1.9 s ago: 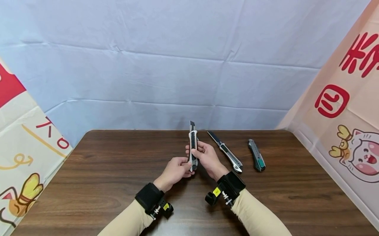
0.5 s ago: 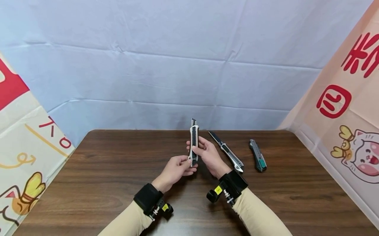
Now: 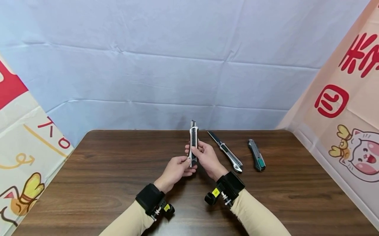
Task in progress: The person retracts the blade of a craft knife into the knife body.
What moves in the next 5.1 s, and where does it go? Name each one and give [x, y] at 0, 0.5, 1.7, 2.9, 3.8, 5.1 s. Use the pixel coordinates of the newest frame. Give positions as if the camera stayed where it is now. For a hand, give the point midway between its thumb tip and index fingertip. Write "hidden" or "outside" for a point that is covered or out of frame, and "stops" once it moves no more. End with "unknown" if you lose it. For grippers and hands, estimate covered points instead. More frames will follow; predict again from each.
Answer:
silver and black craft knife with ribbed track: [194, 144] [193, 144] [191, 145] [211, 144] [240, 146] [244, 151]
left hand: [196, 160] [196, 161] [196, 162] [215, 162] [233, 161] [221, 157]
right hand: [194, 144] [194, 146] [195, 148] [215, 148] [246, 148] [251, 155]

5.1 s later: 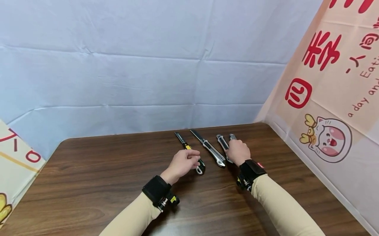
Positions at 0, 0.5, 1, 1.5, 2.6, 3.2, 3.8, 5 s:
black craft knife with yellow slider: [189, 150] [189, 150] [189, 150] [185, 152] [177, 151] [174, 149] stops
left hand: [203, 155] [194, 153] [181, 157] [177, 159] [185, 164] [186, 166] [181, 161] [182, 160]
right hand: [232, 150] [231, 146] [206, 146] [193, 151] [185, 147] [183, 144] [177, 138] [178, 137]

